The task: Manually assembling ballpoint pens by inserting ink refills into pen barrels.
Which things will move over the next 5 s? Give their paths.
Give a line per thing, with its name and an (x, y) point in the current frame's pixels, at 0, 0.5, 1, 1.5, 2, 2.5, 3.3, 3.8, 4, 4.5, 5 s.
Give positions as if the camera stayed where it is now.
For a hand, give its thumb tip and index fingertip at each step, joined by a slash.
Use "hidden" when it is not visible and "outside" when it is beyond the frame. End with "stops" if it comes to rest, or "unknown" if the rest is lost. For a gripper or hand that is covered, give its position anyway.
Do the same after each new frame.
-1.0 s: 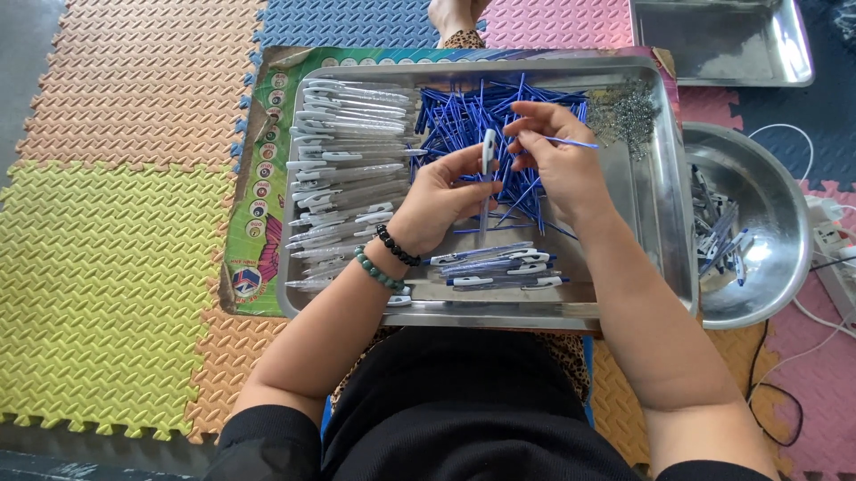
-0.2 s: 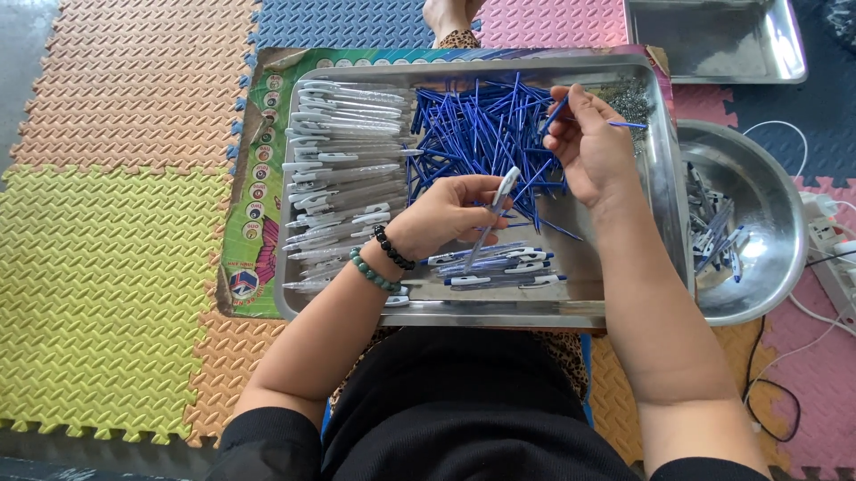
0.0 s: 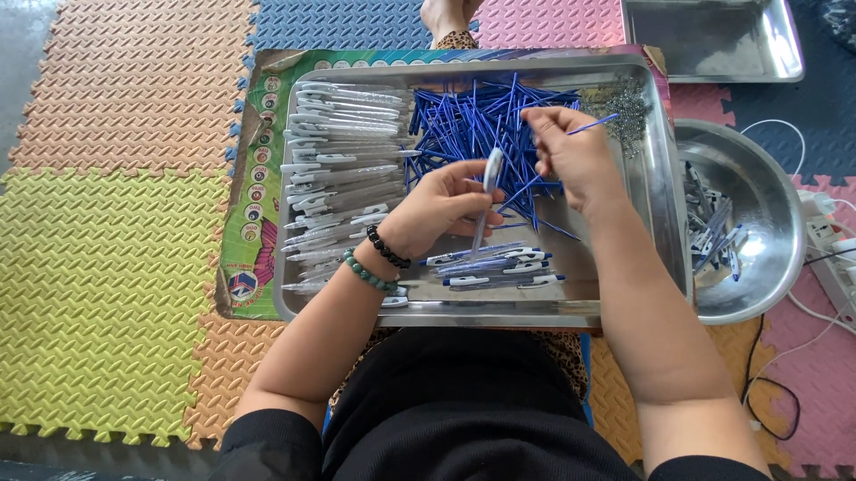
clear pen barrel with white clip: (487, 195) (466, 195) (456, 176) (445, 128) (438, 140) (425, 152) (403, 175) (373, 158) (353, 156) (322, 231) (331, 254)
blue ink refill: (588, 126) (526, 148) (469, 168) (448, 131) (442, 144) (428, 156) (428, 200) (441, 197) (457, 158) (601, 100) (647, 121)
left hand: (487, 202)/(496, 163) (470, 167)/(480, 142) (459, 159)/(473, 151) (444, 155)/(472, 136) (469, 157)/(463, 148) (445, 175)/(438, 161) (412, 180)/(416, 168) (382, 158)/(384, 147) (362, 158)/(363, 140) (322, 237)/(307, 218) (314, 250)/(307, 241)
right hand: (532, 110)/(527, 118) (513, 115)/(544, 71) (496, 138)/(472, 153) (487, 153)/(473, 163) (480, 159)/(467, 177) (475, 151)/(458, 156) (449, 225)/(430, 191) (450, 218)/(430, 195) (476, 174)/(454, 150) (617, 112)/(619, 108) (648, 128)/(642, 120)

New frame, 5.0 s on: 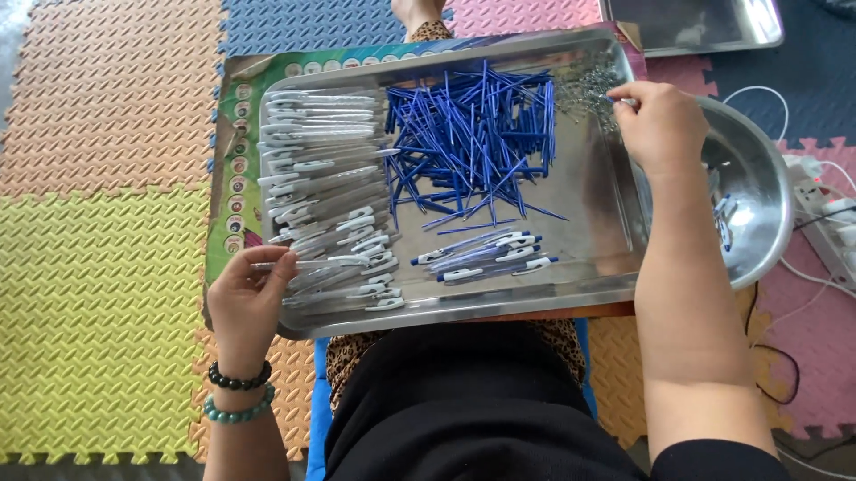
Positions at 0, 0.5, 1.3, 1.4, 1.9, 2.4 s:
clear pen barrel with white clip: (310, 265) (325, 264) (429, 203) (422, 180) (421, 188) (421, 187)
left hand: (292, 262)/(284, 254) (342, 248)/(338, 239) (438, 210)/(435, 189) (442, 176)/(436, 159) (420, 156)/(425, 119) (427, 156)/(423, 123)
right hand: (623, 107)/(615, 99) (627, 104)/(623, 89) (494, 113)/(486, 98) (478, 122)/(470, 94) (462, 138)/(455, 125) (452, 172)/(440, 161)

